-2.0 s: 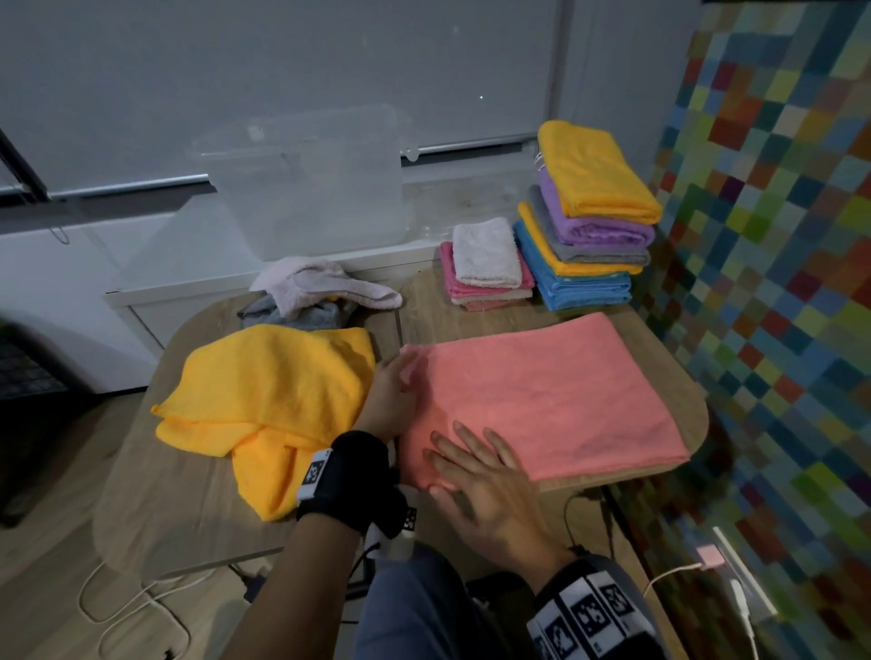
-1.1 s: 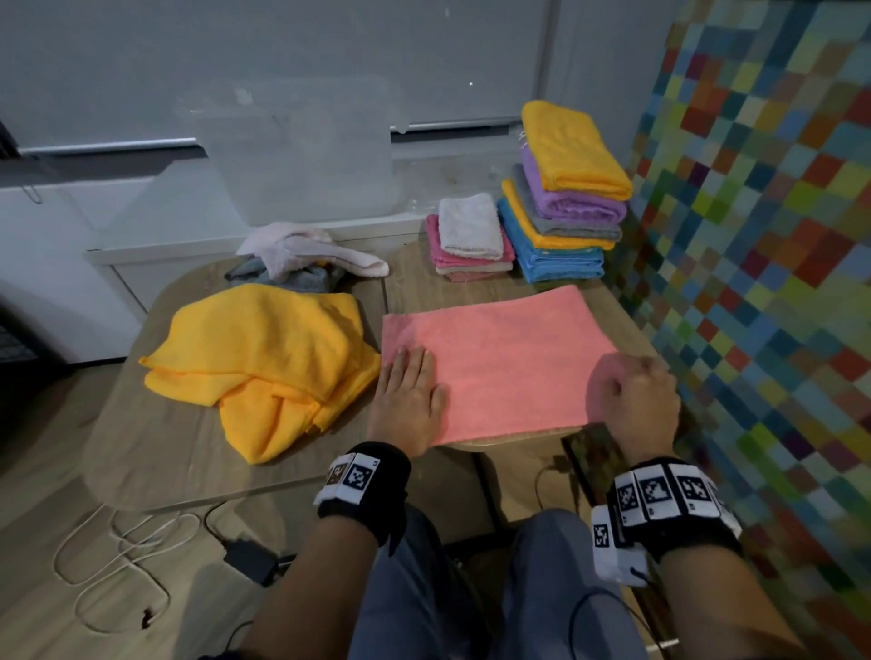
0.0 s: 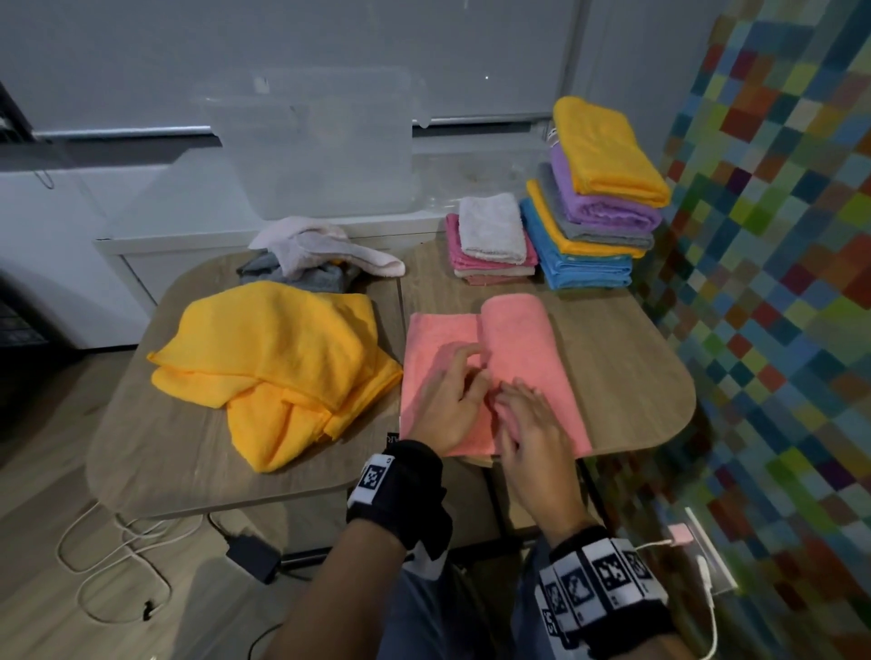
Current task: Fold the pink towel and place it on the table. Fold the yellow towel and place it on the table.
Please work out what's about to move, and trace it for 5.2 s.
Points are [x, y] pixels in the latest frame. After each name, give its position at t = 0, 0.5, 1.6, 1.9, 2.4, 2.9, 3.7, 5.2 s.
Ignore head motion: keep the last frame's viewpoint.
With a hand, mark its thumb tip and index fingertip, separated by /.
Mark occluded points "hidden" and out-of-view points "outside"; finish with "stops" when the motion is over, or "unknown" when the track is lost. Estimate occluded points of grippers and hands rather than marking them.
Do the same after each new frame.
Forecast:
pink towel: [495, 370] [484, 370] [481, 367] [480, 371] [501, 384] [513, 295] [429, 255] [400, 261]
yellow towel: [263, 340] [263, 340] [263, 340] [263, 340] [263, 340] [263, 340] [263, 340] [265, 321]
left hand: [490, 371]/[495, 353] [501, 394]/[498, 362] [464, 333]/[482, 346] [467, 339]/[460, 334] [482, 359]/[445, 365] [492, 303]/[471, 267] [425, 275]/[420, 266] [282, 377]/[275, 350]
right hand: [501, 419]/[490, 399] [513, 373]/[513, 338] [475, 349]/[466, 342] [483, 375]/[486, 341] [504, 369]/[523, 344] [517, 275]/[534, 270] [465, 359]/[467, 356] [322, 290]/[311, 287]

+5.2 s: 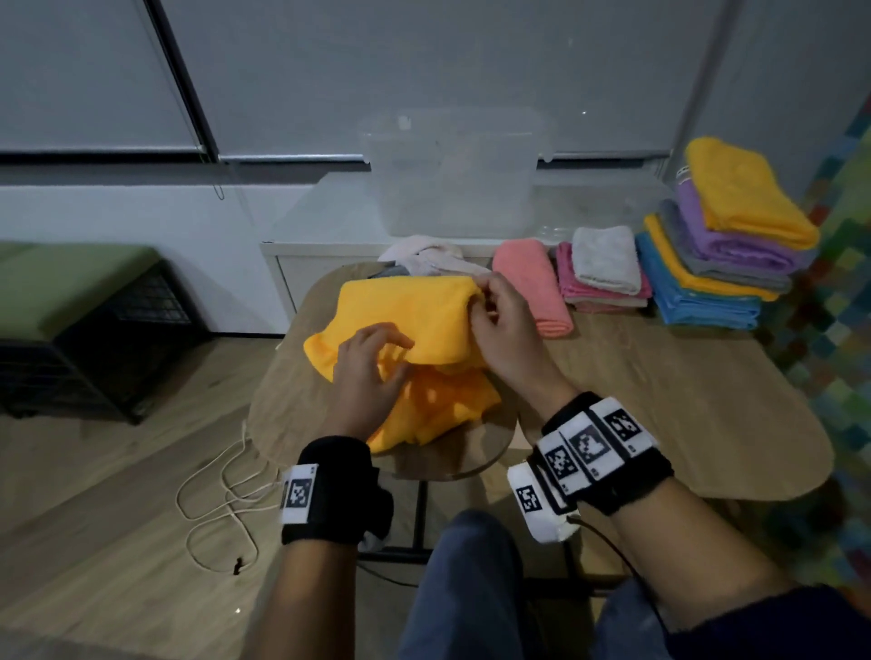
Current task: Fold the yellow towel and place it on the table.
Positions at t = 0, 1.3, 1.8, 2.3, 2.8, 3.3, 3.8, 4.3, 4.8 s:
yellow towel: [408, 320] [536, 387] [579, 310] [593, 338] [726, 265] [646, 439] [583, 422] [603, 413] [593, 423]
left hand: [417, 369]/[414, 345] [538, 391]/[521, 348] [460, 228]/[445, 218] [467, 237]/[468, 223] [518, 202]/[526, 209] [505, 395]/[497, 400] [461, 358]/[457, 374] [478, 340]/[472, 343] [476, 356]/[470, 353]
right hand: [465, 298]/[456, 294] [619, 300]/[630, 318] [819, 250]/[795, 223] [862, 234]/[832, 236] outside outside [740, 405]/[738, 418] [791, 384]/[785, 394] [759, 386]/[761, 393]

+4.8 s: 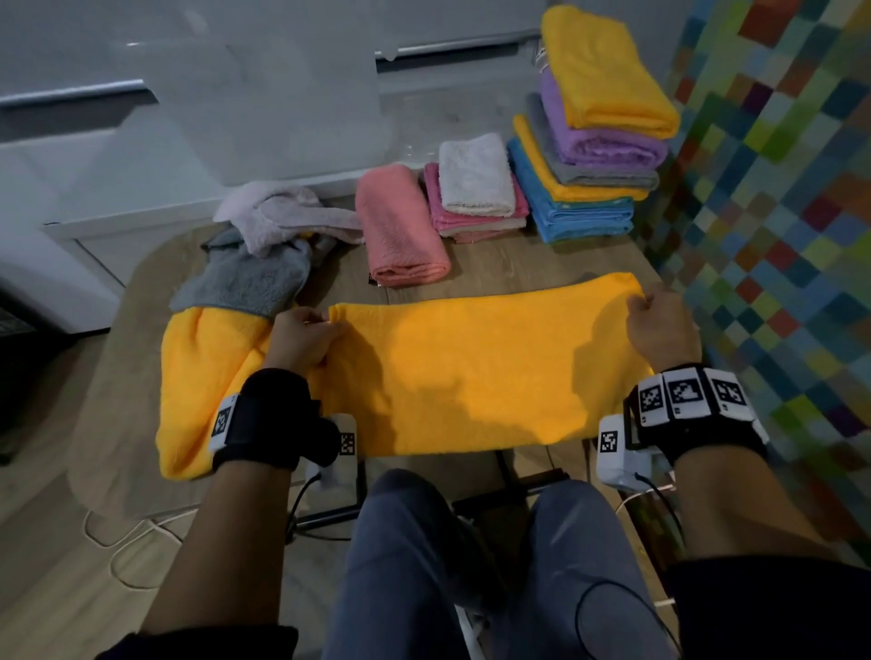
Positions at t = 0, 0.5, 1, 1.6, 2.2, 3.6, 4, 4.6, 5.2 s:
yellow towel: [483, 367] [485, 375] [486, 388] [491, 388] [499, 362] [447, 363] [443, 371] [480, 374] [437, 363]
left hand: [345, 322]/[334, 323] [387, 333]/[376, 310] [418, 378]/[399, 338] [424, 381]/[395, 337] [443, 363]/[408, 321] [461, 349]/[438, 289] [479, 406]/[461, 353] [437, 328]/[451, 322] [433, 339]/[427, 323]
right hand: [635, 293]/[639, 298] [590, 301]/[587, 285] [545, 347]/[547, 316] [628, 360]/[650, 381] [626, 336]/[662, 339] [490, 356]/[491, 319] [525, 348]/[548, 348] [528, 305]/[537, 287] [463, 340]/[465, 321]

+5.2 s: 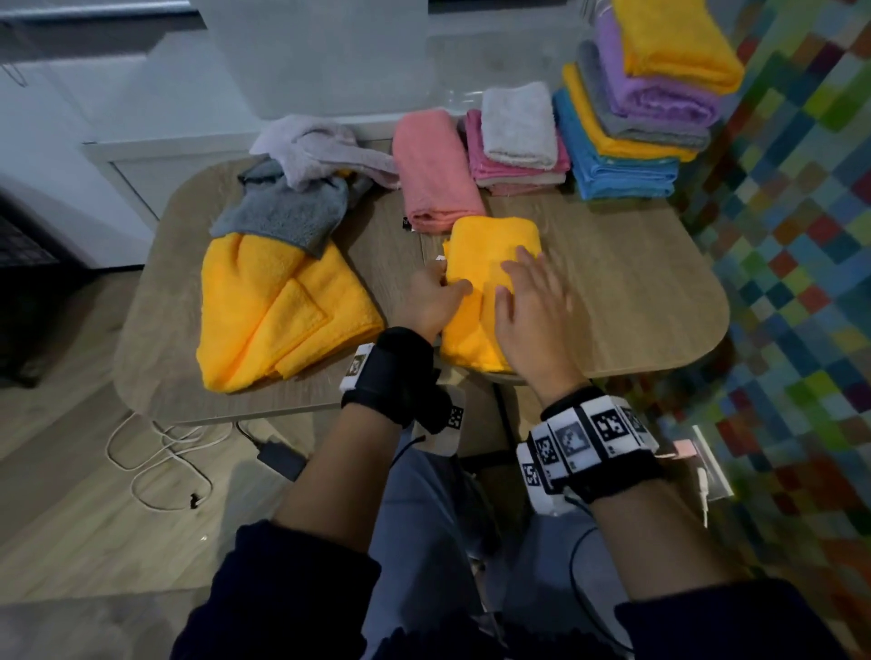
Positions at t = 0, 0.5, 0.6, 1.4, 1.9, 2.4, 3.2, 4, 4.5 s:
yellow towel: [487, 288] [503, 297] [504, 294] [424, 133] [423, 133] [434, 132] stops
yellow towel: [269, 306] [269, 306] [269, 306] [269, 306] [269, 306] [285, 305] [343, 218] [490, 249] [498, 313]
left hand: [467, 284]/[460, 269] [481, 297]/[449, 277] [486, 289]/[464, 268] [407, 160]/[401, 131] [394, 173]/[392, 157] [272, 291]/[291, 276] [257, 273]/[269, 247] [418, 225]/[389, 200] [431, 295]/[404, 284]
right hand: [499, 283]/[501, 267] [521, 292]/[555, 281] [512, 287]/[532, 285] [458, 135]/[448, 100] [429, 177]/[425, 150] [317, 308]/[308, 298] [399, 156]/[408, 156] [743, 123]/[729, 121] [638, 247]/[626, 232]

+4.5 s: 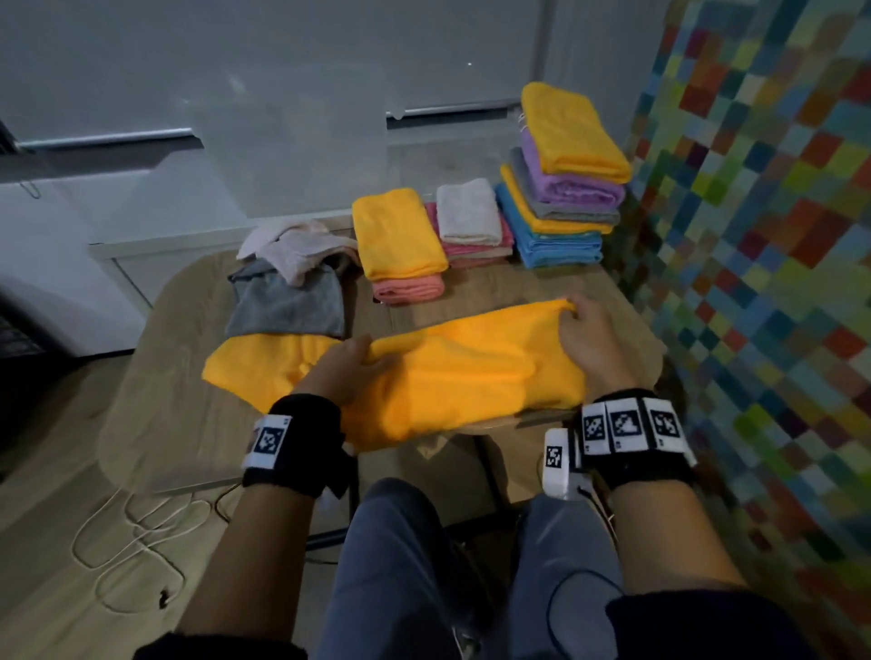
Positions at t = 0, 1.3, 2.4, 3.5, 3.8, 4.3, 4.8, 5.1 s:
yellow towel: [463, 370] [520, 271] [460, 398] [468, 369] [478, 364] [478, 363] [462, 365] [433, 363]
left hand: [396, 357]/[373, 349] [363, 220]/[359, 233] [352, 344]/[336, 345] [377, 312]/[370, 296] [452, 370]/[435, 344] [395, 388]/[376, 353] [392, 384]/[380, 354] [414, 366]/[419, 359]
right hand: [568, 304]/[559, 293] [768, 230]/[761, 243] [581, 295]/[587, 302] [576, 280]/[587, 274] [471, 359]/[469, 333] [601, 378]/[639, 381] [573, 349]/[579, 351] [451, 407]/[447, 376]

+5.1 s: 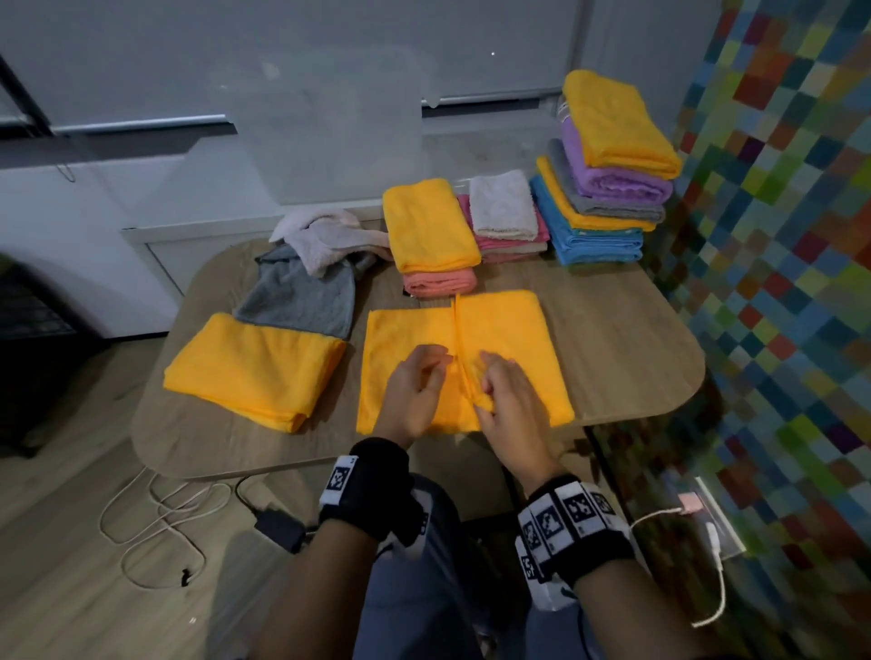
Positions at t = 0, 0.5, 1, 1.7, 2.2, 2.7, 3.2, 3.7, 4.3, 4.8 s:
yellow towel: [463, 359] [462, 360] [528, 350] [474, 354] [488, 359] [430, 191] [421, 219] [420, 213] [424, 219] [424, 219]
yellow towel: [256, 369] [256, 369] [256, 369] [256, 369] [256, 369] [256, 369] [256, 369] [256, 369] [255, 368] [421, 393]
left hand: [446, 362]/[451, 355] [473, 378]/[466, 349] [530, 378]/[533, 358] [454, 337]/[454, 343] [465, 343]/[441, 348] [403, 198]/[400, 185] [409, 228]/[402, 211] [348, 270]/[351, 271] [270, 421]/[284, 382] [412, 410]/[387, 363]
right hand: [482, 405]/[480, 373] [515, 357]/[525, 364] [599, 339]/[614, 329] [484, 353]/[487, 333] [503, 351]/[517, 344] [465, 181]/[475, 169] [431, 220]/[432, 195] [406, 244]/[412, 223] [312, 417]/[290, 392] [458, 395]/[465, 418]

